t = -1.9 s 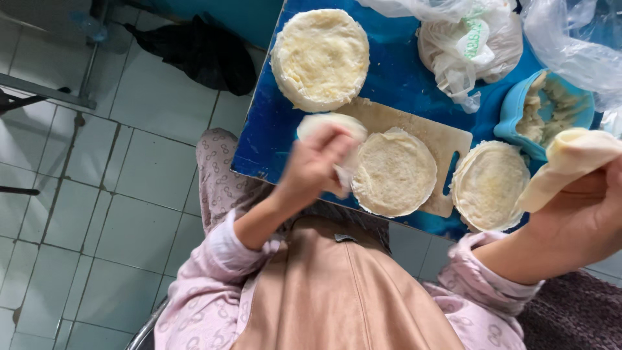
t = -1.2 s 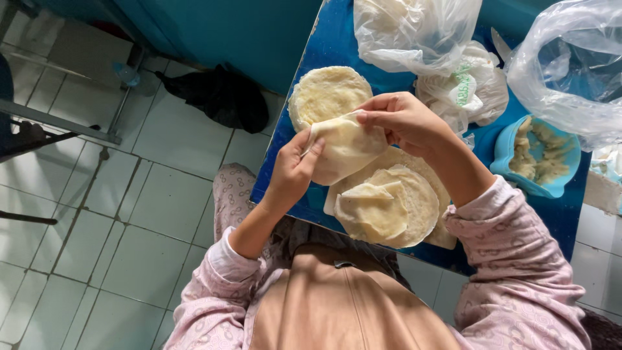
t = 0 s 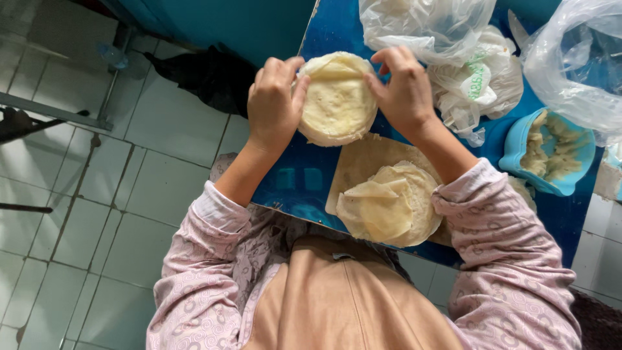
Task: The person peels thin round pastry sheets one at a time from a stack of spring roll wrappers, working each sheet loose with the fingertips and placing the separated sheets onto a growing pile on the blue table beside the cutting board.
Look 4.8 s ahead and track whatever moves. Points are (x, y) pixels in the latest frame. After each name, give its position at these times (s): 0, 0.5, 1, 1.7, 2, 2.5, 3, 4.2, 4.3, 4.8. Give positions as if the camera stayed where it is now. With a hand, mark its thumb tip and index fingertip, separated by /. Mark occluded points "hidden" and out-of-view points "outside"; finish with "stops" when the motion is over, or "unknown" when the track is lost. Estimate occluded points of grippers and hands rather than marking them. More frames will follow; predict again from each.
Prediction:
thin round pastry sheet: (379, 206) (376, 214) (356, 174) (343, 110) (340, 100) (336, 96) stops
thin round pastry sheet: (401, 207) (401, 207) (401, 207) (401, 207) (401, 207) (401, 207) (401, 207) (364, 199) (359, 202) (336, 196)
thin round pastry sheet: hidden hidden hidden hidden hidden hidden hidden hidden (395, 207) (415, 207)
left hand: (306, 77)/(301, 60) (336, 165)/(330, 152) (346, 168)/(348, 165) (326, 73)/(325, 68) (323, 65)/(321, 61) (311, 62)/(309, 55) (325, 145)/(322, 136) (328, 187)/(334, 190) (329, 187)/(335, 190) (313, 181)/(317, 156)
right hand: (368, 73)/(375, 63) (370, 196)/(366, 185) (378, 153)/(374, 139) (364, 83)/(367, 63) (363, 73)/(367, 52) (370, 73)/(373, 57) (379, 195)/(371, 186) (408, 208)/(409, 203) (401, 211)/(406, 203) (455, 213)/(450, 188)

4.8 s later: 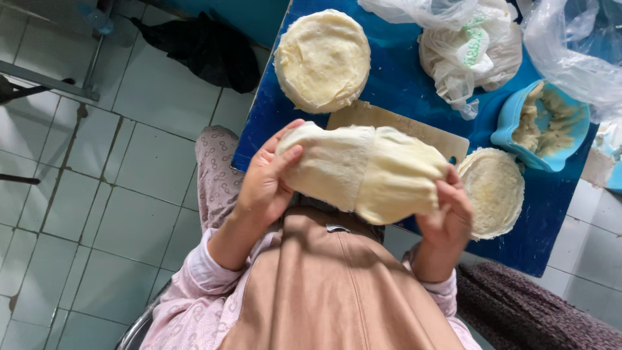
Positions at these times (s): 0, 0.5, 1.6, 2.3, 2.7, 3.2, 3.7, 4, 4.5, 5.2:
thin round pastry sheet: (323, 165) (306, 164) (347, 167) (347, 172) (335, 189) (319, 177) (287, 148) (262, 145) (332, 167) (333, 67)
thin round pastry sheet: hidden hidden hidden hidden (355, 190) (368, 176) (417, 157) (432, 155) (417, 155) (417, 155)
thin round pastry sheet: (400, 175) (425, 158) (418, 158) (418, 158) (418, 158) (418, 158) (418, 158) (418, 158) hidden hidden
left hand: (299, 148)/(305, 124) (310, 161)/(306, 128) (350, 186)/(348, 175) (354, 187)/(354, 173) (320, 170)/(327, 165) (290, 157)/(294, 152) (252, 131)/(258, 127) (264, 125)/(258, 113) (293, 145)/(294, 110) (302, 48)/(315, 55)
right hand: (443, 187)/(440, 162) (420, 173)/(425, 158) (364, 189)/(369, 176) (370, 183)/(368, 166) (397, 173)/(393, 168) (426, 172)/(422, 163) (473, 148)/(475, 142) (449, 134)/(473, 119) (346, 153)/(335, 140) (357, 27)/(351, 40)

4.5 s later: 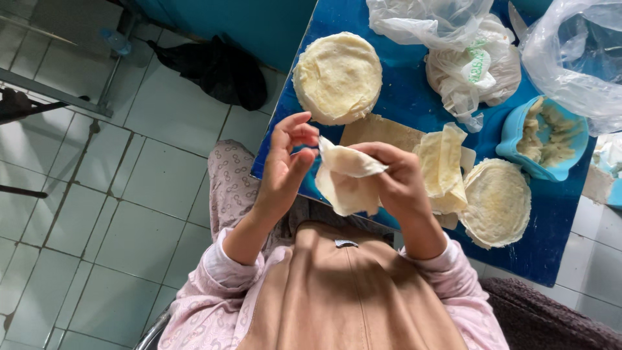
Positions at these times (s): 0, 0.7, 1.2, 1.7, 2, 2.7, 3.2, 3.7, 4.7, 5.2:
thin round pastry sheet: (348, 175) (348, 82) (345, 80) (342, 80) (341, 79) (344, 79) (337, 76) stops
thin round pastry sheet: (442, 165) (442, 165) (442, 165) (442, 165) (442, 165) (442, 165) (444, 149) (396, 153) (442, 158) (442, 158)
thin round pastry sheet: hidden hidden hidden hidden hidden hidden (429, 158) (393, 157) (381, 146) (376, 167)
left hand: (314, 152)/(313, 121) (320, 66)/(331, 72) (323, 55)/(320, 54) (318, 52)/(314, 51) (315, 50)/(310, 41) (323, 71)/(330, 51) (356, 158)/(357, 150) (362, 166)/(373, 163) (349, 177)/(357, 156) (351, 191)/(351, 177)
right hand: (362, 162)/(350, 150) (371, 47)/(365, 59) (367, 43)/(367, 47) (370, 50)/(375, 52) (370, 66)/(376, 55) (352, 134)/(354, 130) (418, 187)/(421, 184) (381, 191)/(397, 169) (388, 181)/(388, 165) (374, 189)/(375, 180)

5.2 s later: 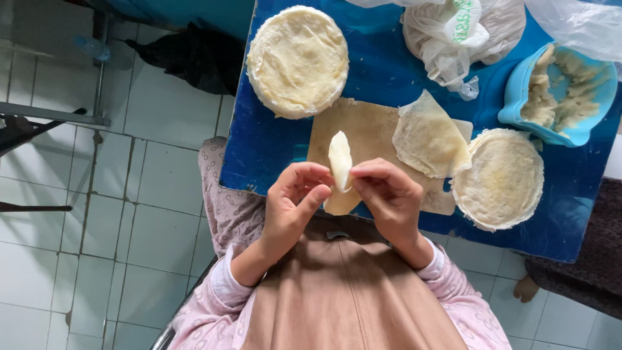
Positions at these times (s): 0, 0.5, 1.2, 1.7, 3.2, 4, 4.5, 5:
thin round pastry sheet: (341, 170) (334, 168) (335, 167) (333, 176) (341, 159) (321, 160) (328, 148) (343, 162)
thin round pastry sheet: hidden hidden hidden hidden (331, 157) (309, 168) (324, 150) (305, 166)
left hand: (328, 191)/(327, 175) (327, 188)/(330, 179) (326, 184)/(329, 177) (325, 187)/(326, 183) (313, 178)/(323, 174) (309, 185)/(315, 160) (318, 187)/(325, 160) (279, 169)/(289, 154)
right hand: (356, 183)/(354, 174) (341, 189)/(345, 174) (347, 184)/(349, 181) (353, 177)/(343, 154) (362, 174)/(365, 169) (366, 168)/(360, 157) (331, 184)/(333, 176) (378, 156)/(373, 151)

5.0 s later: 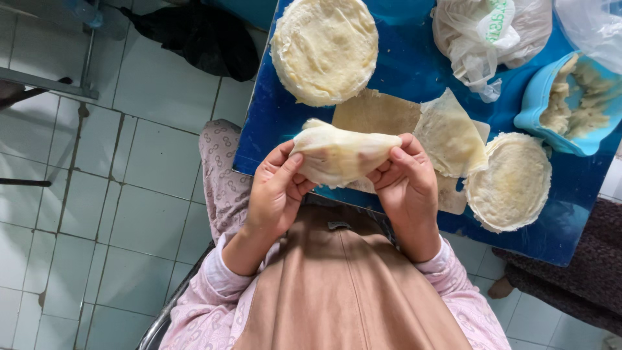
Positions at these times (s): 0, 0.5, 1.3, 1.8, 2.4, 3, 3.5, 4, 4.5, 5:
thin round pastry sheet: (364, 154) (418, 154) (352, 114) (338, 63) (328, 47) (325, 40) (325, 40) (325, 40) hidden hidden
thin round pastry sheet: (323, 156) (318, 163) (382, 145) (382, 145) (382, 145) (374, 142) (356, 130) (348, 111) (336, 53) (328, 49)
left hand: (295, 156)/(306, 142) (268, 156)/(281, 139) (316, 92)/(343, 93) (305, 42)/(304, 42) (297, 13)/(292, 9) (305, 81)/(301, 69) (347, 123)/(353, 113) (356, 95)/(363, 77) (314, 17)/(315, 7) (301, 7)/(300, 3)
right hand: (399, 150)/(394, 145) (478, 150)/(479, 143) (379, 90)/(372, 81) (366, 24)/(364, 26) (360, 3)/(364, 2) (375, 136)/(379, 119) (381, 130)/(378, 103) (367, 121)/(347, 91) (357, 21)/(355, 28) (356, 16)/(360, 12)

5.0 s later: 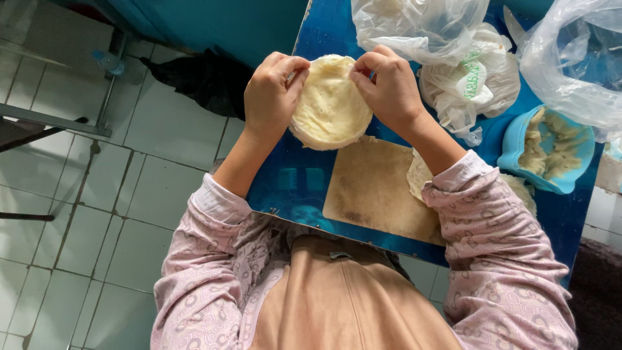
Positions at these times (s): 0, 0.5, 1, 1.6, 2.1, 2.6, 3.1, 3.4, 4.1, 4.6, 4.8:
thin round pastry sheet: (420, 175) (420, 175) (436, 163) (387, 203) (352, 165) (332, 95) (314, 99) stops
stack of round pastry wrappers: (520, 192) (520, 192) (520, 192) (520, 192) (520, 192) (520, 192) (520, 192) (520, 192) (511, 214) (488, 223) (485, 229)
left hand: (307, 69)/(306, 66) (289, 67)/(284, 48) (365, 188)/(371, 174) (376, 194)/(385, 177) (327, 148)/(330, 138) (312, 67)/(305, 65) (289, 69)/(283, 52) (333, 149)/(334, 136) (465, 220)/(470, 192) (313, 200)/(304, 184) (290, 199)/(290, 171)
right hand: (353, 75)/(357, 72) (383, 79)/(389, 74) (424, 190)/(430, 187) (428, 196)/(418, 172) (386, 154)/(383, 151) (358, 69)/(364, 70) (390, 98)/(402, 90) (457, 218)/(472, 213) (468, 228)/(479, 224) (438, 229)/(451, 226) (441, 228)/(454, 226)

